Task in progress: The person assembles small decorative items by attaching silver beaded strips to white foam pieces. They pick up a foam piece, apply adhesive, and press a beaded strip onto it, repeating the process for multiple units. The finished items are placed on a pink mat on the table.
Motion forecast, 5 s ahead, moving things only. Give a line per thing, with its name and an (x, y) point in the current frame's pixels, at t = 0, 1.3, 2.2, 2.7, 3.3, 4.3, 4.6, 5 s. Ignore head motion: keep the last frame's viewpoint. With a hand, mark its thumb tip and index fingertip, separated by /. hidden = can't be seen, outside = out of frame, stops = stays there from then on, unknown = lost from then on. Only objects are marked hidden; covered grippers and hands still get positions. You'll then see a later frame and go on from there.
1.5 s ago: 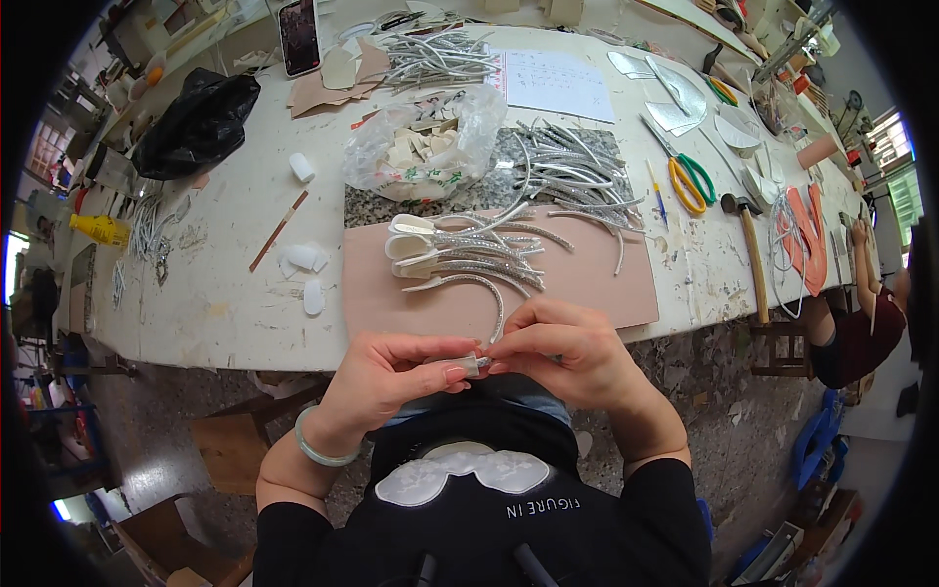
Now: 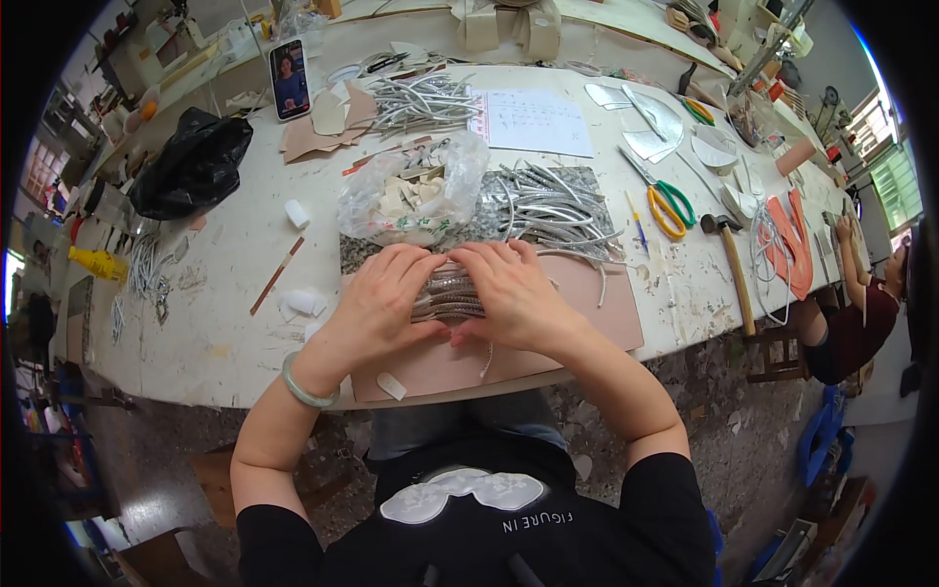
bundle of silver beaded strips with tabs: (449, 293) (397, 271) (541, 46) (535, 129) (534, 120) stops
silver beaded strip: hidden hidden (449, 259) (449, 259) (443, 270) (448, 369) (463, 326) (465, 355)
small beige adhesive tab: (392, 386) (392, 386) (392, 386) (392, 386) (392, 386) (395, 388) (420, 331) (421, 325)
left hand: (434, 327)/(443, 255) (308, 300)/(305, 235) (388, 275)/(384, 249) (422, 285)/(424, 259) (410, 283)/(406, 276) (389, 392)/(382, 374) (408, 342)/(402, 330) (418, 337)/(430, 333)
right hand: (458, 326)/(455, 250) (385, 290)/(372, 260) (518, 48)/(518, 50) (525, 139)/(539, 117) (553, 150)/(562, 116) (436, 383)/(431, 360) (431, 346)/(424, 327) (451, 341)/(430, 316)

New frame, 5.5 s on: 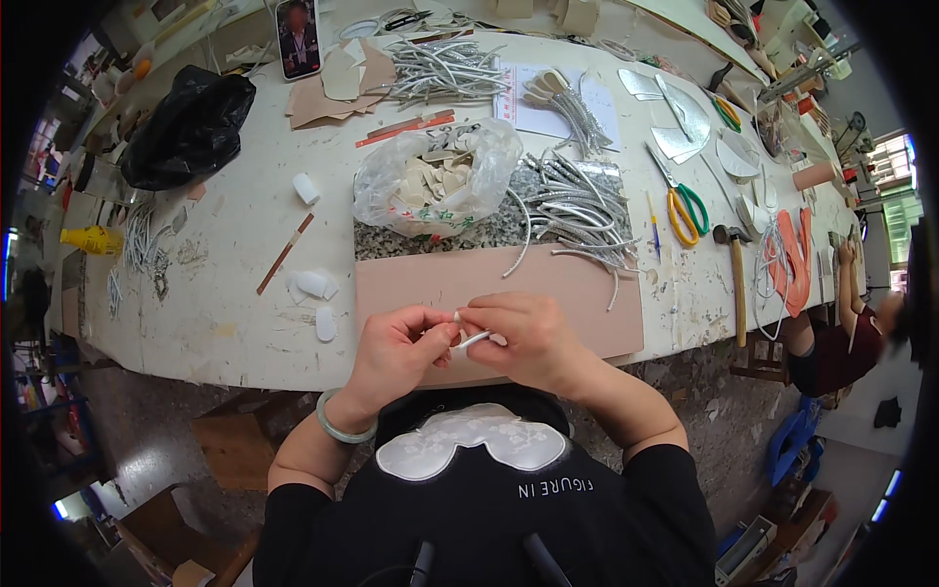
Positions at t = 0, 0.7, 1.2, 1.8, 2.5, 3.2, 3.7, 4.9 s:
silver beaded strip: (475, 339) (509, 325) (491, 321) (476, 348) (473, 351) (469, 357) (504, 375) (458, 347)
small beige adhesive tab: (455, 317) (464, 328) (451, 325) (457, 345) (454, 349) (442, 354) (445, 388) (421, 352)
small white foam tab: (326, 323) (326, 323) (326, 323) (326, 323) (326, 323) (326, 323) hidden (419, 349)
left hand: (450, 325)/(459, 325) (448, 329)/(445, 299) (442, 333)/(450, 316) (444, 345)/(454, 330) (443, 351)/(453, 339) (454, 362)/(461, 319) (341, 322)/(334, 306) (409, 343)/(426, 328)
right hand: (478, 337)/(470, 320) (484, 337)/(479, 319) (488, 335)/(485, 314) (485, 348)/(482, 345) (479, 349)/(474, 346) (470, 365)/(476, 354) (468, 392)/(475, 384) (458, 353)/(460, 340)

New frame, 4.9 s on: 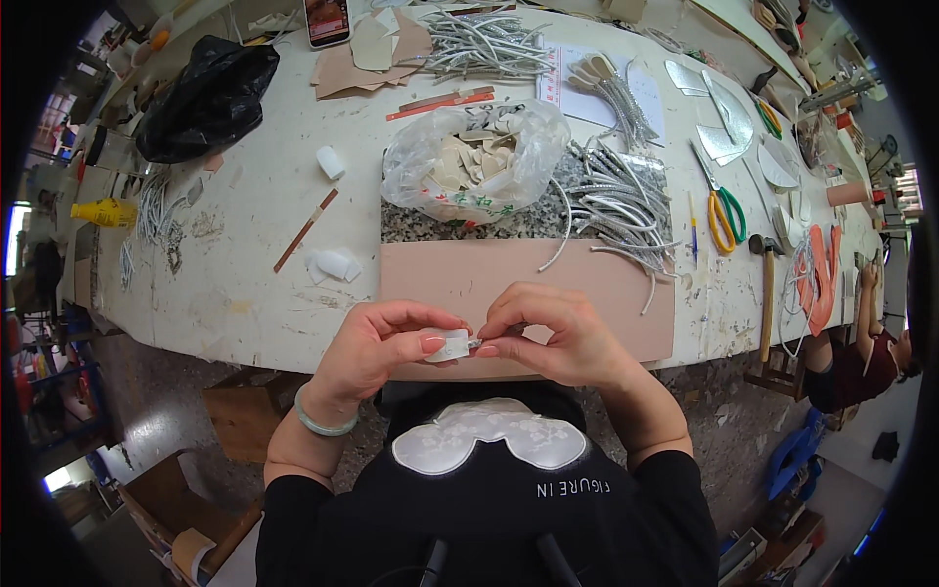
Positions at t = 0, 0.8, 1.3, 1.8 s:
silver beaded strip: (486, 340) (488, 332) (513, 314) (530, 316)
small white foam tab: (446, 343) (443, 332) (442, 344) (468, 345)
left hand: (436, 337)/(454, 322) (445, 336)/(453, 310) (439, 318)/(461, 290) (458, 321)/(467, 264)
right hand: (488, 352)/(491, 338) (483, 343)/(485, 330) (483, 351)/(459, 328) (497, 362)/(496, 349)

